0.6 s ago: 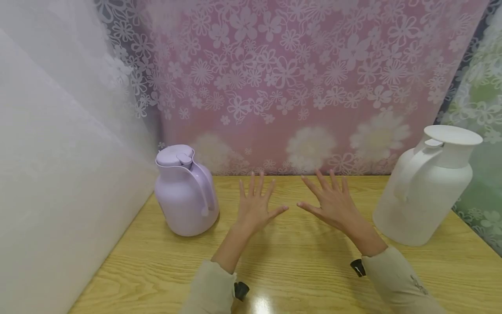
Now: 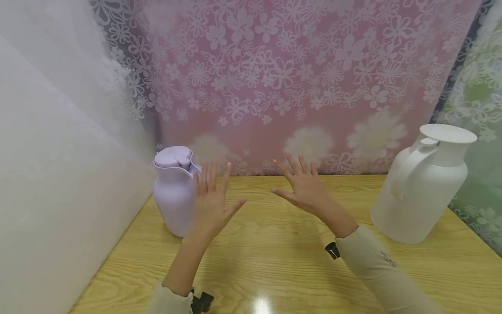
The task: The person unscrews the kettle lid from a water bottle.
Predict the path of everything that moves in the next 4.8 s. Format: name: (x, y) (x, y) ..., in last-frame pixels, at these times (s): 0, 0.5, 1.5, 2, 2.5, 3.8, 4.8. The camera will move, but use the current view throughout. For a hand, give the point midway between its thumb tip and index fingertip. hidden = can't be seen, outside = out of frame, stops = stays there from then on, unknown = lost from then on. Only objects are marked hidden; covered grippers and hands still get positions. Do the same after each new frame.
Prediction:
purple kettle: (180, 197) (180, 197) (186, 196) (186, 196) (188, 195) (212, 192) (234, 196)
purple kettle lid: (173, 156) (173, 156) (174, 156) (173, 156) (176, 155) (202, 148) (228, 151)
left hand: (243, 181) (182, 185) (178, 191) (180, 190) (182, 189) (200, 185) (222, 187)
right hand: (278, 175) (245, 173) (214, 177) (214, 178) (215, 179) (236, 181) (259, 188)

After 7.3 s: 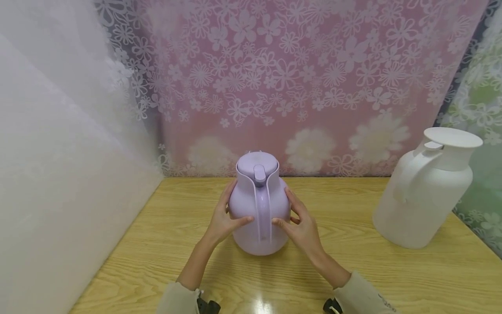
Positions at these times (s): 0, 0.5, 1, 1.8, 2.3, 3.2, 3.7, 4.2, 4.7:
left hand: (249, 198) (247, 199) (247, 201) (246, 201) (246, 200) (245, 201) (238, 194) (235, 186) (254, 167)
right hand: (285, 204) (284, 205) (283, 207) (286, 198) (265, 210) stops

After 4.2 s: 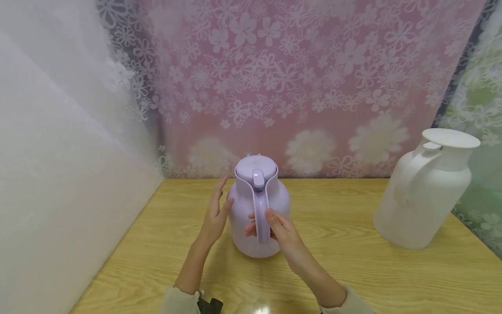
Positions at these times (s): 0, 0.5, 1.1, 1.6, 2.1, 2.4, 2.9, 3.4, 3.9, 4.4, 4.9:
left hand: (235, 186) (255, 167) (270, 174) (269, 175) (282, 175) (284, 176) (284, 178) (285, 176) (286, 175) (289, 166) (289, 160)

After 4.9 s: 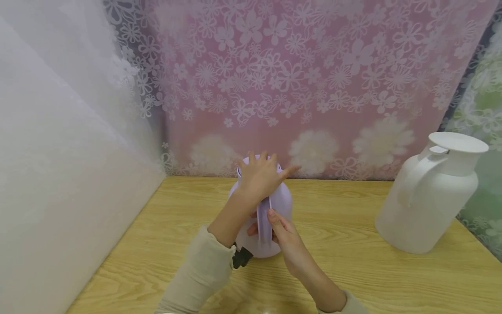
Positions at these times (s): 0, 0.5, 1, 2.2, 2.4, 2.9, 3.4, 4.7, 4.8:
left hand: (293, 161) (283, 171) (284, 168) (282, 157) (282, 157) (281, 160) (282, 173) (286, 160) (285, 159)

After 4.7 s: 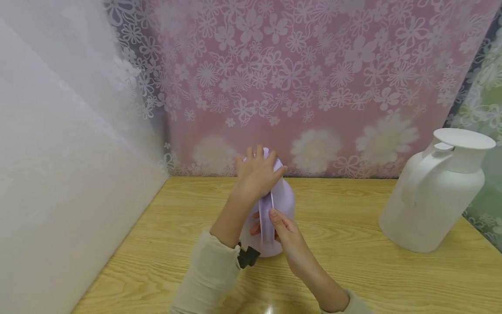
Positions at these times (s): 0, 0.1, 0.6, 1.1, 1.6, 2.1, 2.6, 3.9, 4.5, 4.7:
left hand: (287, 159) (287, 158) (286, 157) (279, 164) (283, 167) (285, 164) (285, 159) (276, 165) (282, 164) (283, 163)

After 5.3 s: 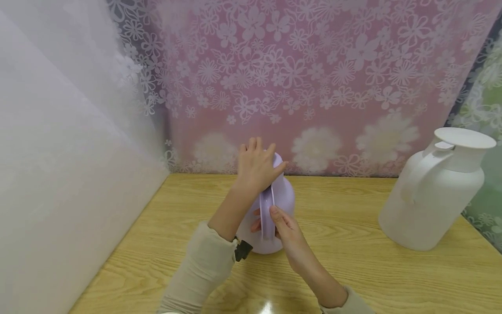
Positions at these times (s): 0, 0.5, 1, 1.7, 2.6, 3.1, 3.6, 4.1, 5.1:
left hand: (286, 155) (280, 159) (273, 167) (285, 158) (280, 160) (286, 157) (284, 152) (288, 162) (279, 160)

